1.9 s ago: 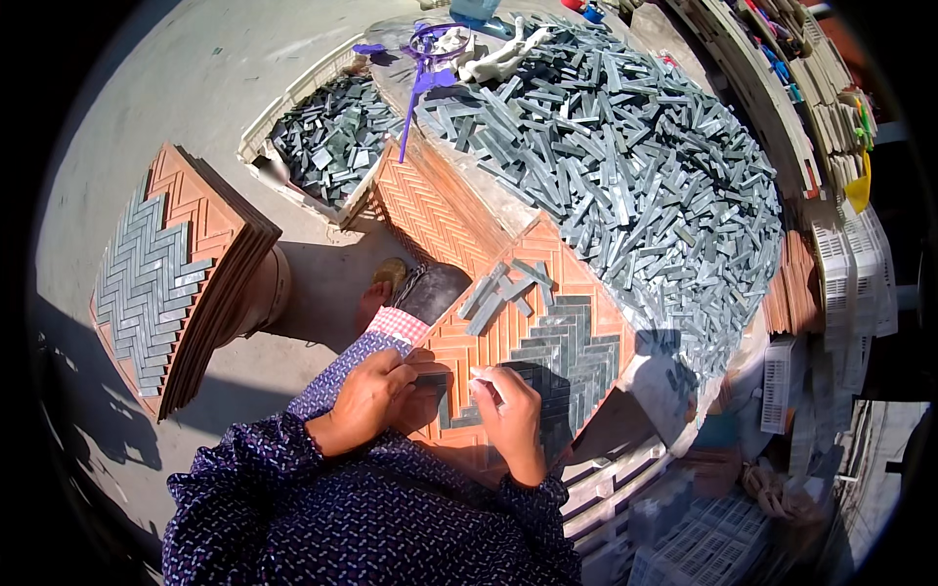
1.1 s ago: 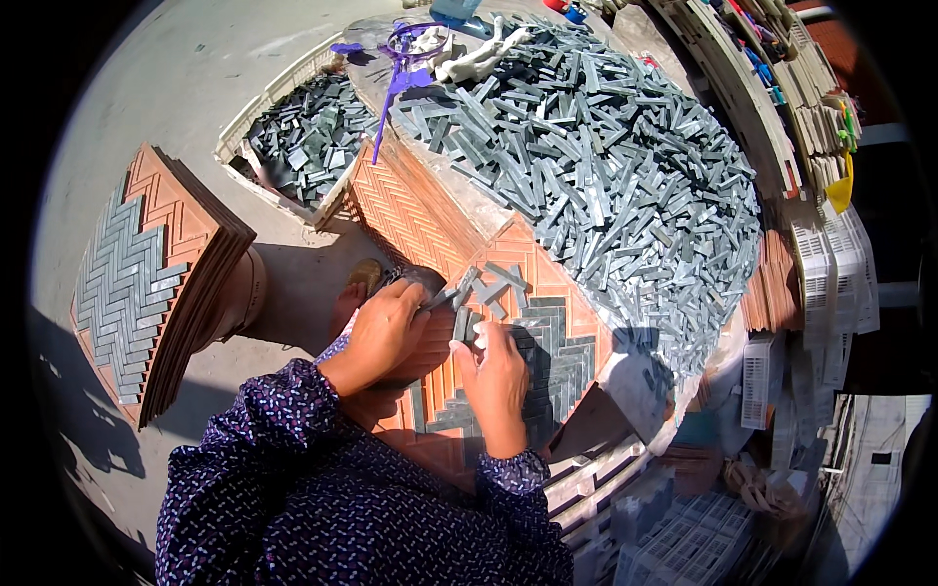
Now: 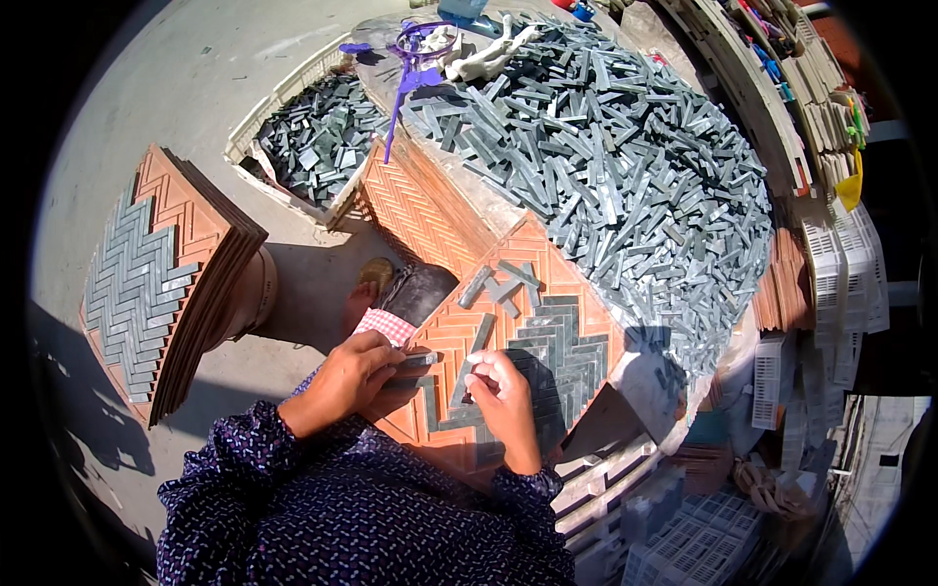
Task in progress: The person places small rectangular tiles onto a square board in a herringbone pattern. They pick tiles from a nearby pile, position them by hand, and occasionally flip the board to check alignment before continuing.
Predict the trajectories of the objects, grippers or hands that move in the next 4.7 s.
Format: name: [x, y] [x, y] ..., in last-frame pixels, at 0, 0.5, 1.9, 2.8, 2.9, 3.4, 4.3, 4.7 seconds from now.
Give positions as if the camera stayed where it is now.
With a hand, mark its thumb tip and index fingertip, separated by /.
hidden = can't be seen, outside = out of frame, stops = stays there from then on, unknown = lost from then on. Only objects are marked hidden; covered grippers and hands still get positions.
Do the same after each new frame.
gray rectangular tile: [462, 384] [460, 393] [453, 396] [459, 389] [458, 391] [457, 398] stops
left hand: [388, 372]/[398, 358] [385, 379]/[395, 367] [398, 361]/[407, 355] [439, 413]/[443, 404] [439, 414]/[443, 405] [441, 419]/[444, 412] [441, 419]/[441, 403] [441, 413]/[440, 405]
right hand: [468, 378]/[472, 359] [468, 387]/[473, 369] [461, 390]/[461, 369] [464, 397]/[473, 368] [459, 398]/[472, 368] [471, 384]/[468, 368] [480, 392]/[469, 374] [467, 393]/[469, 376]

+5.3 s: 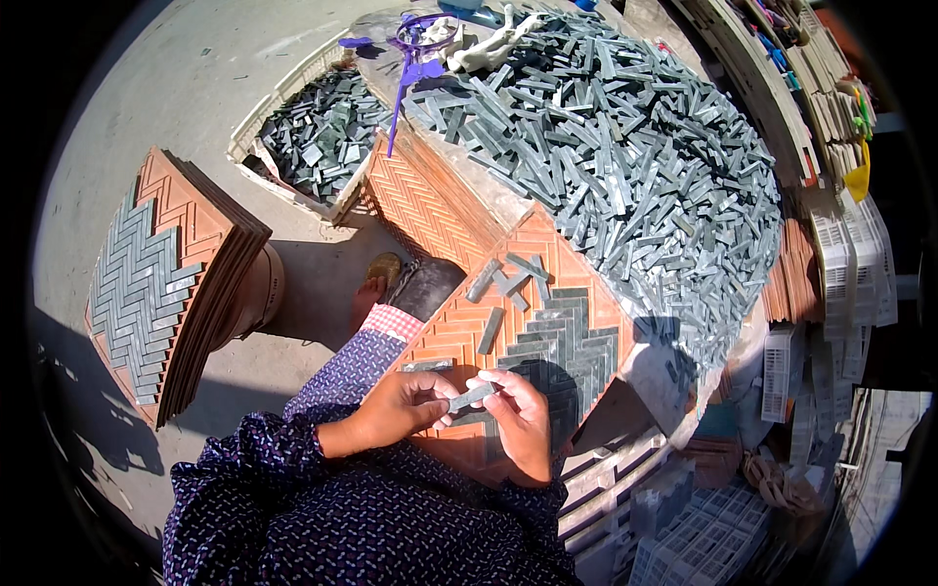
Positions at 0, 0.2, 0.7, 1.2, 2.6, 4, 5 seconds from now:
gray rectangular tile: [471, 397] [480, 401] [454, 396] [451, 399] hidden hidden hidden
gray rectangular tile: [482, 280] [482, 280] [482, 280] [482, 280] [478, 280] [435, 353] [438, 352]
left hand: [446, 406]/[459, 402] [426, 376]/[437, 366] [407, 348]/[412, 344] [394, 334]/[401, 331] [465, 297]/[467, 276] [413, 362]/[421, 348] [415, 354]/[423, 345]
right hand: [489, 392]/[482, 369] [485, 389]/[483, 370] [460, 383]/[460, 369] [458, 393]/[458, 375] [453, 389]/[463, 364] [452, 409]/[459, 391] [445, 382]/[452, 374]

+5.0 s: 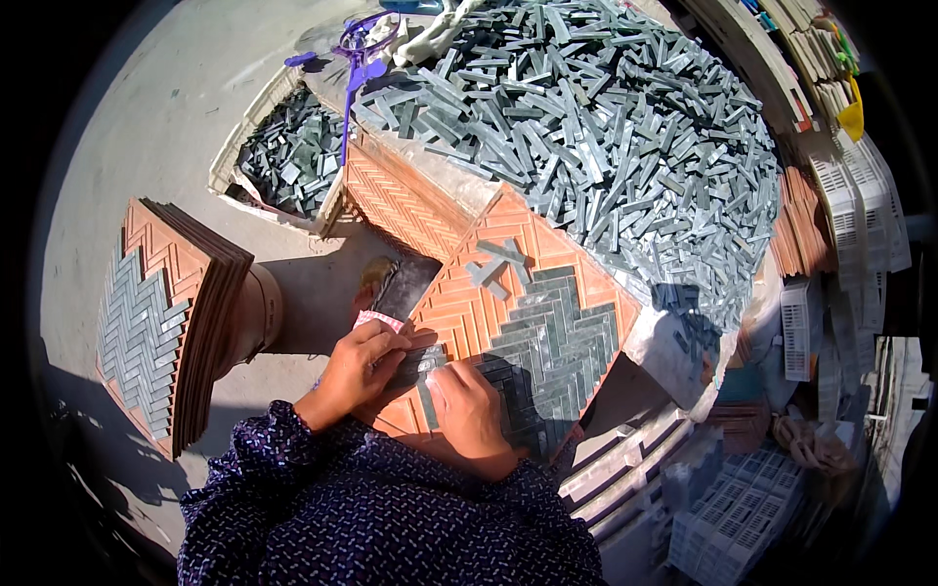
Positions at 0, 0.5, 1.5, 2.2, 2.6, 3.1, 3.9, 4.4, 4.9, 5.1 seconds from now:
gray rectangular tile: [488, 271] [488, 271] [486, 269] [431, 331] [430, 332] [428, 345] hidden hidden hidden hidden
gray rectangular tile: [495, 289] [495, 289] hidden [470, 319] [457, 362] [455, 365] hidden hidden hidden hidden
gray rectangular tile: [501, 252] [501, 252] [501, 252] [501, 252] [501, 252] [501, 252] [501, 252] [501, 252] [490, 258] [467, 320]
left hand: [400, 359]/[405, 349] [398, 364]/[404, 354] [473, 289]/[470, 269] [408, 333]/[409, 324] [407, 339]/[411, 329] [408, 350]/[413, 330] [416, 353]/[418, 339] [416, 345]/[417, 340] [403, 336]/[402, 329] [392, 332]/[390, 325]
right hand: [433, 384]/[438, 376] [441, 382]/[442, 379] [502, 395]/[507, 390] [474, 313]/[473, 291] [460, 352]/[457, 334] [470, 367]/[469, 348] [489, 386]/[491, 368] [491, 382]/[493, 365] [484, 265]/[487, 240] [466, 316]/[473, 298]

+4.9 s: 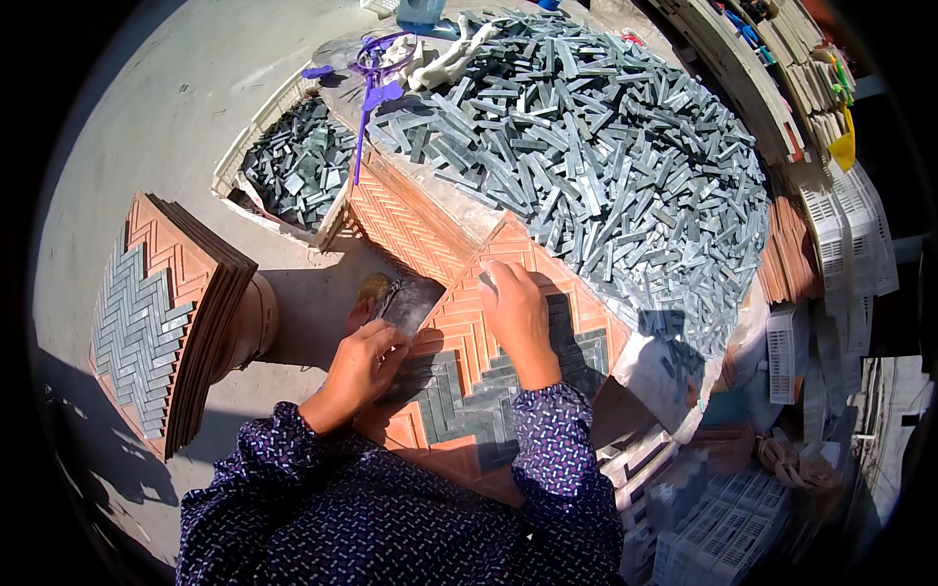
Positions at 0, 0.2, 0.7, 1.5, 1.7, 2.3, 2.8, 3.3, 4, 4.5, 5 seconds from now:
gray rectangular tile: [488, 281] [466, 340] [452, 379] hidden hidden hidden hidden hidden hidden hidden hidden
gray rectangular tile: [510, 287] [510, 287] [510, 287] [424, 350] [422, 348] hidden hidden hidden hidden hidden hidden
gray rectangular tile: hidden hidden hidden hidden hidden hidden hidden [528, 246] [518, 242] [501, 352] [480, 364]
left hand: [402, 352]/[401, 346] [392, 348]/[390, 341] [401, 353]/[402, 346] [402, 352]/[403, 344] [411, 355]/[417, 342] [428, 335]/[428, 327] [533, 241]/[528, 223] [423, 341]/[422, 328] [508, 271]/[501, 251] [484, 340]/[498, 332] [463, 353]/[476, 352]
right hand: [481, 287]/[485, 264] [463, 335]/[469, 318] [460, 359]/[467, 342] [442, 349]/[439, 342] [440, 348]/[440, 341] [520, 380]/[520, 369] [527, 417]/[527, 409] [515, 415]/[516, 407] [515, 419]/[516, 410] [522, 406]/[528, 390] [517, 412]/[519, 400]

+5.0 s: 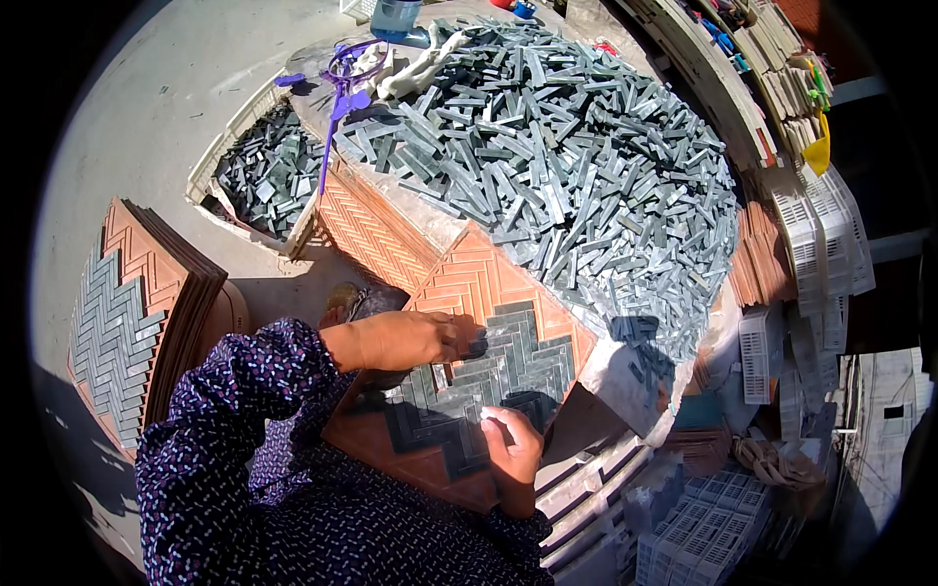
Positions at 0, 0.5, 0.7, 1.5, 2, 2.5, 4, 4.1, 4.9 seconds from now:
gray rectangular tile: hidden hidden hidden hidden hidden hidden [471, 281] [471, 283] [462, 326]
left hand: [432, 361]/[445, 360] [434, 363]/[447, 363] [433, 367]/[450, 365] [437, 367]/[447, 316] [468, 224]/[479, 174] [478, 223]/[465, 191] [433, 286]/[447, 274] [431, 287]/[444, 274] [400, 338]/[407, 321]
right hand: [486, 420]/[488, 409] [488, 422]/[491, 411] [488, 421]/[490, 409] [474, 357]/[476, 344] [533, 264]/[574, 241] [522, 261]/[538, 244] [468, 298]/[480, 286] [467, 300]/[478, 289] [469, 319]/[468, 303]

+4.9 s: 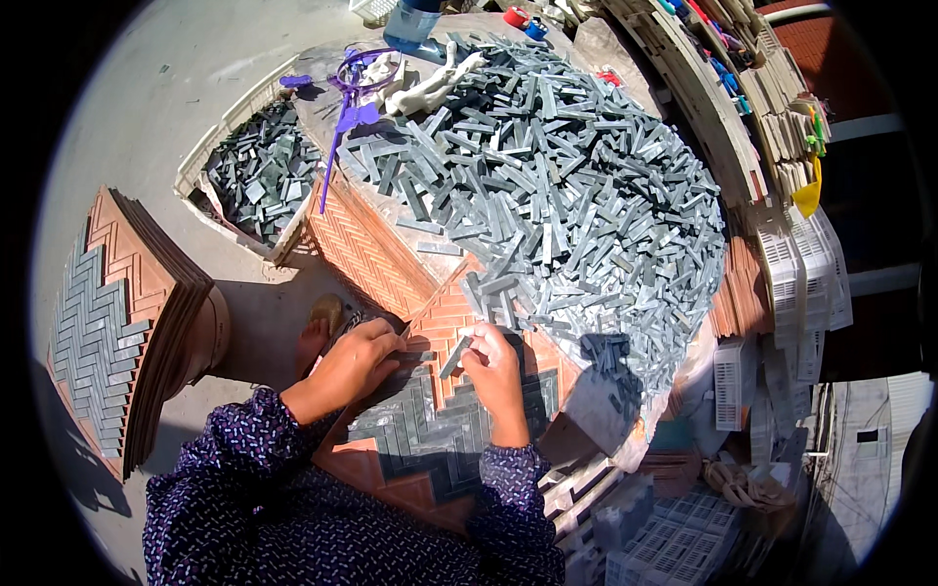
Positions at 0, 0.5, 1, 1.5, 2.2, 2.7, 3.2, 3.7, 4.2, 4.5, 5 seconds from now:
gray rectangular tile: [456, 356] [438, 375] [439, 379] [439, 379] hidden hidden hidden hidden hidden hidden hidden
gray rectangular tile: [482, 302] [482, 302] [482, 302] [482, 302] [450, 365] [448, 374] [449, 375] [449, 375] [449, 375] hidden hidden
gray rectangular tile: [507, 309] [507, 309] [507, 309] [507, 309] [507, 309] [507, 309] [508, 311] [461, 345] [458, 361] stops
left hand: [394, 365]/[402, 349] [394, 369]/[399, 356] [395, 371]/[402, 355] [396, 367]/[403, 357] [397, 365]/[396, 358] [396, 367]/[397, 358] [396, 368]/[396, 359] [395, 367]/[396, 357] [394, 366]/[395, 358] [391, 363]/[398, 350] [428, 443]/[446, 385]
right hand: [462, 348]/[462, 332] [444, 367]/[443, 348] [448, 378]/[450, 363] [480, 351]/[485, 339] [448, 368]/[462, 358] [455, 369]/[456, 351] [494, 333]/[510, 316] [459, 354]/[471, 349] [462, 357]/[464, 333] [487, 376]/[495, 355] [497, 440]/[504, 428]

